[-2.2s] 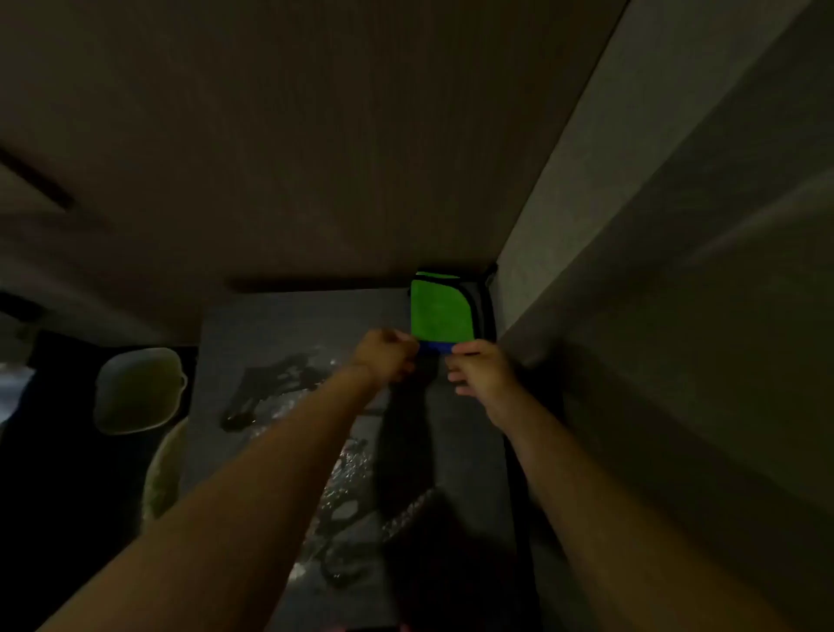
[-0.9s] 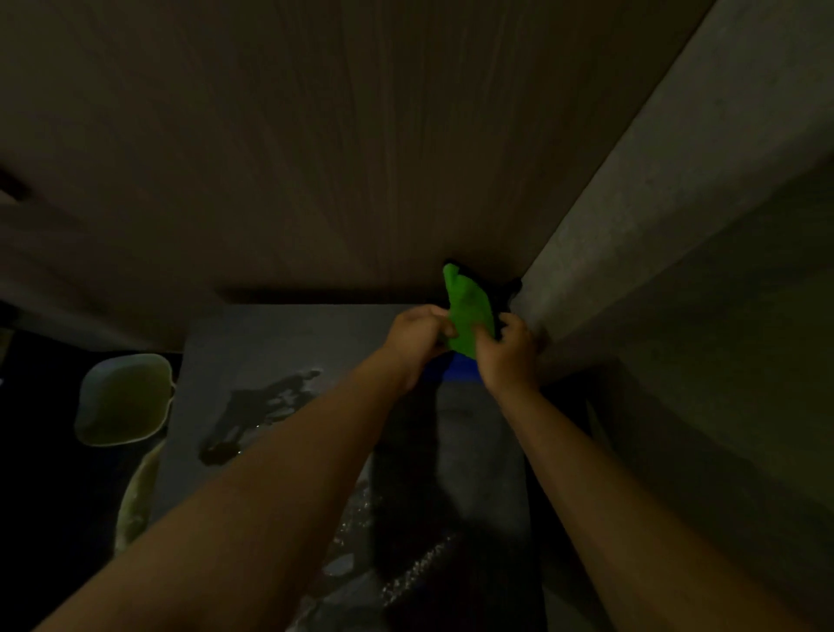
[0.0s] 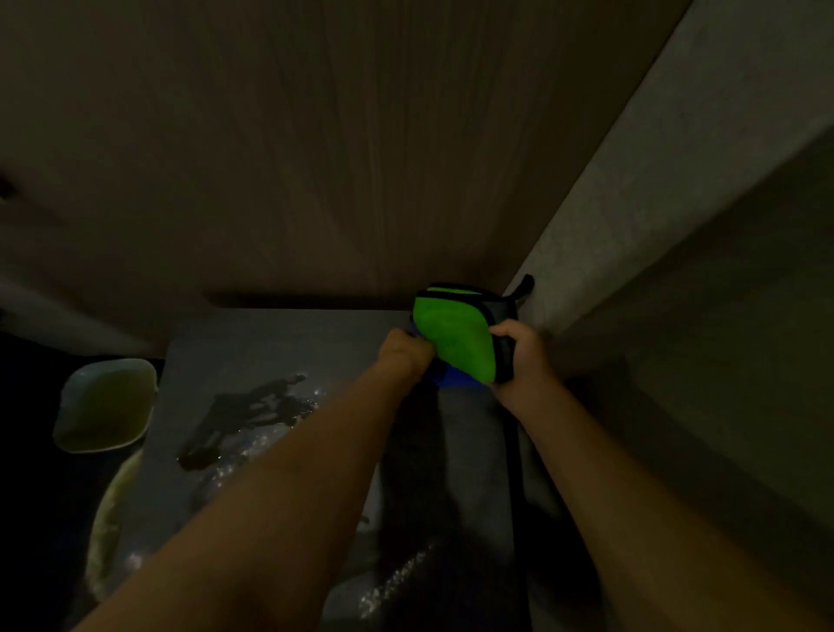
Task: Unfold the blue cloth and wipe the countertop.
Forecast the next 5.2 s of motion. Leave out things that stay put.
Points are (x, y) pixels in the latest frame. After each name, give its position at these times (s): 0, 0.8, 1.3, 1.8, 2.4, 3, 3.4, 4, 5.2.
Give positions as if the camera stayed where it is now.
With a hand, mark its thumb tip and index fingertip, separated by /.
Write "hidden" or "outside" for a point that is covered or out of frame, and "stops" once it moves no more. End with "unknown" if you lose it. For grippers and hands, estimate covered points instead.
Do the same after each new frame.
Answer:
blue cloth with black trim: (450, 373) (370, 330) (356, 336) (317, 347) (223, 358) (223, 345) (217, 331) (207, 392) (285, 343)
green cloth with black trim: (463, 332) (453, 356) (442, 354) (458, 360) stops
left hand: (434, 348)/(421, 355) (362, 320)/(367, 308) (343, 326)/(351, 317) (294, 332)/(312, 324) (195, 365)/(192, 358) (208, 383)/(205, 334) (198, 369)/(201, 321) (179, 438)/(191, 386) (253, 374)/(270, 321)
right hand: (485, 332)/(464, 326) (476, 349)/(482, 335) (420, 370)/(432, 333) (333, 327)/(369, 294) (235, 361)/(252, 297) (204, 385)/(211, 336) (202, 375)/(205, 326) (186, 442)/(193, 390) (285, 381)/(271, 339)

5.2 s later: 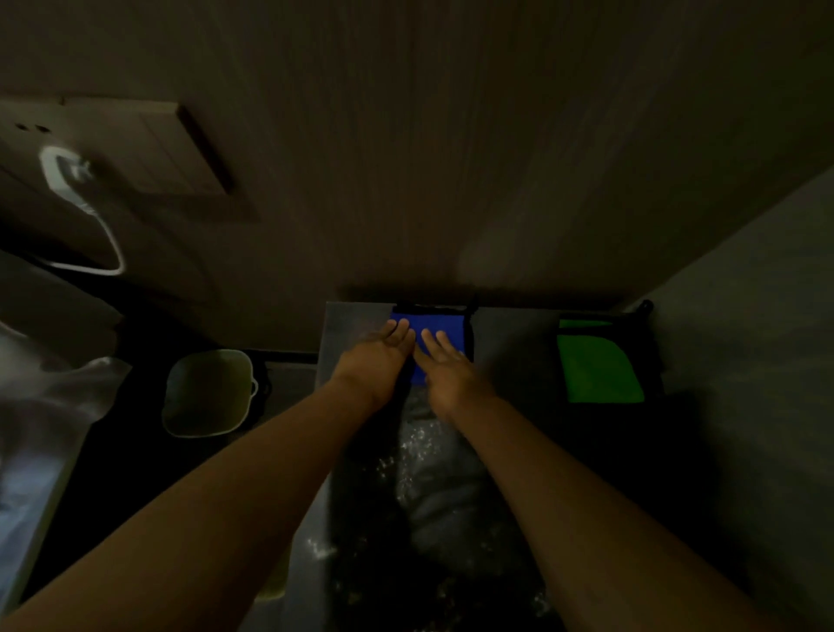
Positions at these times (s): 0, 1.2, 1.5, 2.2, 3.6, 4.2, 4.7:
blue cloth with black trim: (430, 339) (491, 331) (495, 331) (523, 417) (510, 367) (548, 434) (608, 458)
left hand: (402, 368)/(415, 316) (466, 350)/(476, 308) (467, 349)/(480, 310) (488, 437)/(506, 393) (488, 396)/(495, 354) (528, 457)/(528, 413) (587, 491)/(586, 436)
right hand: (430, 376)/(412, 334) (492, 360)/(477, 324) (498, 361)/(480, 323) (522, 457)/(501, 404) (505, 412)/(490, 358) (543, 478)/(527, 422) (602, 505)/(586, 447)

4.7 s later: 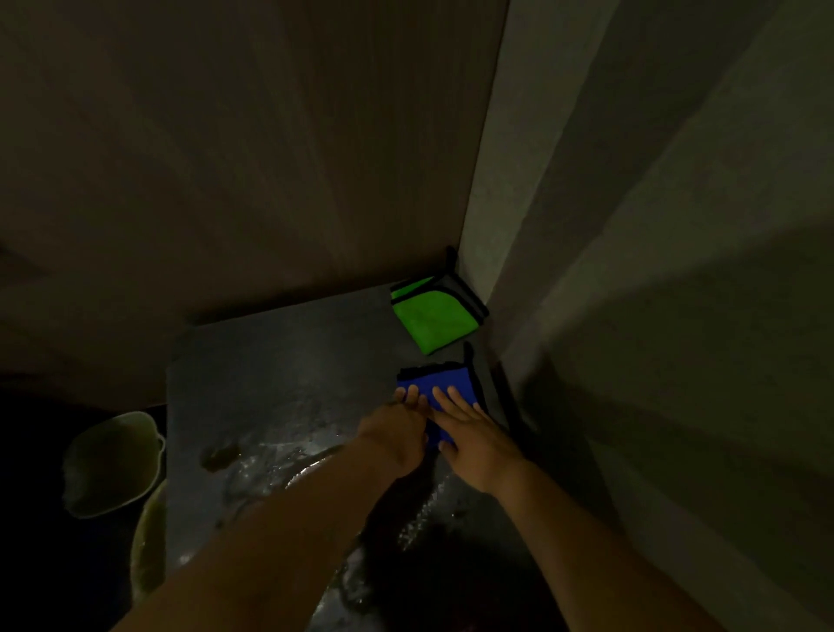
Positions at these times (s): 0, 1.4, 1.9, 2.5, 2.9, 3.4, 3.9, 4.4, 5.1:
blue cloth with black trim: (439, 396) (484, 450) (469, 418) (466, 430) (473, 471) (412, 445) (313, 438) (241, 441) (191, 435)
left hand: (424, 429)/(422, 384) (450, 490)/(469, 435) (439, 462)/(452, 402) (441, 472)/(450, 417) (437, 525)/(452, 463) (386, 491)/(396, 434) (288, 494)/(295, 435) (224, 497)/(225, 436) (180, 487)/(177, 430)
right hand: (440, 437)/(421, 393) (506, 490)/(463, 441) (491, 452)/(453, 412) (484, 472)/(449, 423) (492, 522)/(455, 464) (432, 486)/(398, 438) (335, 478)/(294, 436) (258, 481)/(224, 443) (196, 481)/(177, 439)

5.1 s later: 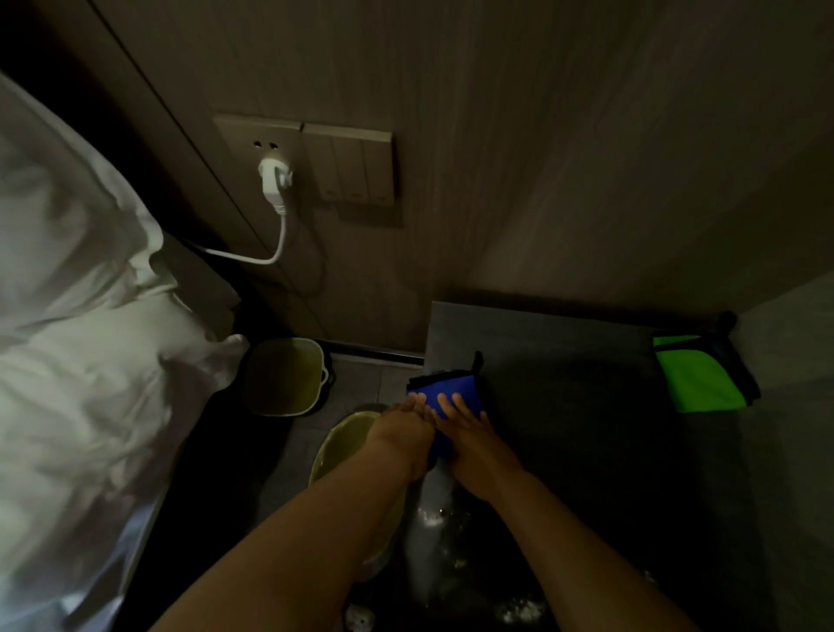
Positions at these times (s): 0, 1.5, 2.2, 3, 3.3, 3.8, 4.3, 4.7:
blue cloth with black trim: (446, 404) (452, 393) (447, 512) (471, 478) (492, 510) (529, 511) (578, 502) (573, 502)
left hand: (436, 448)/(432, 393) (439, 439)/(439, 384) (424, 572)/(430, 500) (442, 513)/(459, 461) (463, 552)/(479, 490) (502, 551)/(516, 492) (544, 533)/(560, 481) (540, 486)/(528, 466)
right hand: (444, 447)/(428, 401) (463, 434)/(439, 388) (459, 563)/(427, 502) (500, 527)/(458, 462) (505, 561)/(475, 493) (555, 563)/(513, 490) (599, 551)/(561, 487) (574, 516)/(564, 471)

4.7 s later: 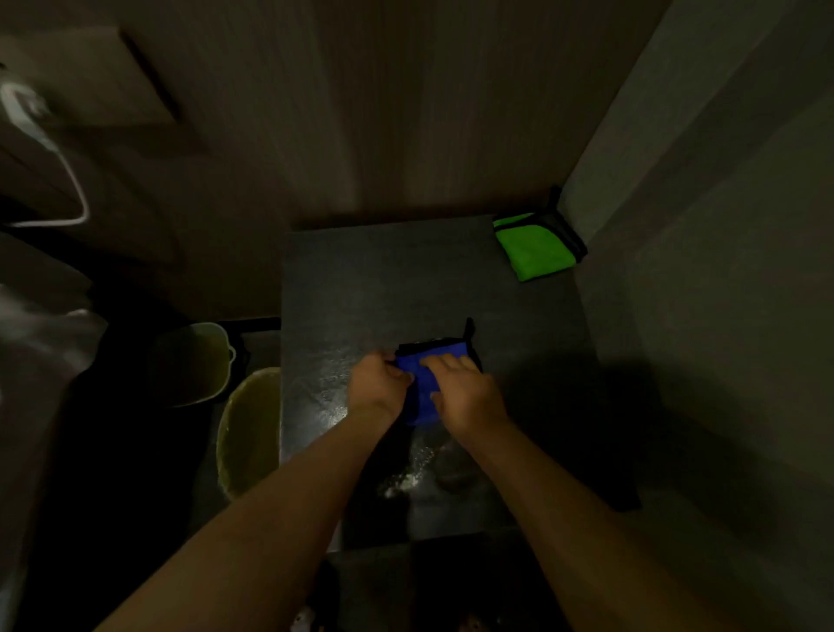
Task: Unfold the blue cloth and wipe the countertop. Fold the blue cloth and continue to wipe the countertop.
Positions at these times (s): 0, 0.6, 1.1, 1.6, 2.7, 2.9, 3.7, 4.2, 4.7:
blue cloth with black trim: (434, 378) (430, 383) (430, 385) (435, 381) (440, 372) (452, 370) (553, 418) (565, 399) (578, 369)
left hand: (401, 371)/(392, 359) (405, 370)/(403, 369) (406, 375)/(403, 357) (406, 358)/(408, 333) (463, 401)/(456, 382) (452, 392)/(439, 362) (482, 411)/(499, 375) (485, 374)/(493, 376) (503, 359)/(511, 364)
right hand: (434, 388)/(424, 354) (427, 365)/(414, 331) (420, 352)/(419, 340) (468, 361)/(481, 338) (459, 373)/(474, 362) (467, 344)/(478, 330) (629, 441)/(620, 435) (656, 430)/(635, 406) (677, 321)/(667, 302)

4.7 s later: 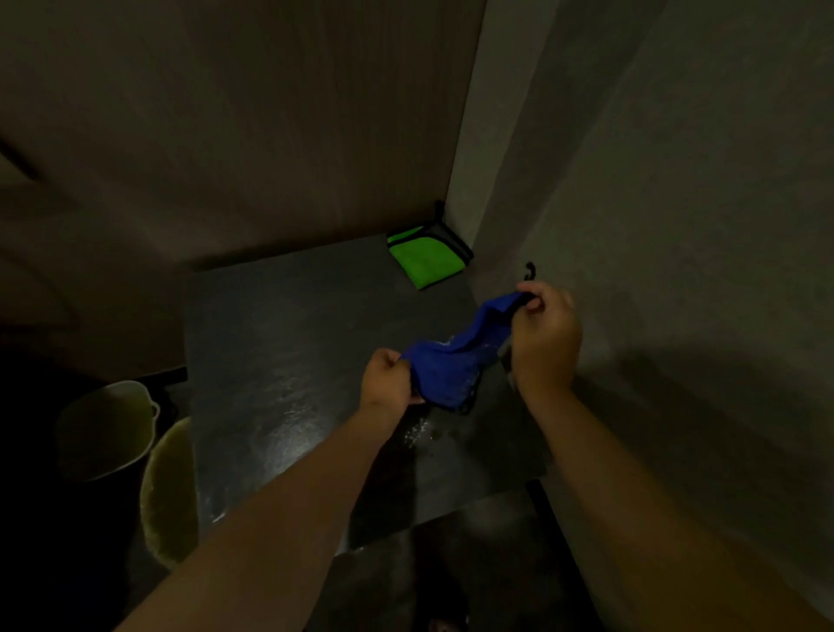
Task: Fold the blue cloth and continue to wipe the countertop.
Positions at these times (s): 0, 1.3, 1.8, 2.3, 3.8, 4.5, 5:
blue cloth with black trim: (463, 358) (420, 378) (450, 370) (467, 418) (510, 455) (439, 445) (352, 426)
left hand: (403, 362)/(407, 365) (381, 382)/(402, 361) (433, 389)/(447, 346) (445, 430)/(470, 396) (494, 469)/(515, 432) (417, 484)/(434, 434) (339, 474)/(342, 419)
right hand: (528, 303)/(520, 288) (438, 390)/(435, 391) (443, 397)/(443, 354) (469, 448)/(457, 404) (496, 553)/(500, 495) (435, 478)/(431, 423) (338, 464)/(334, 411)

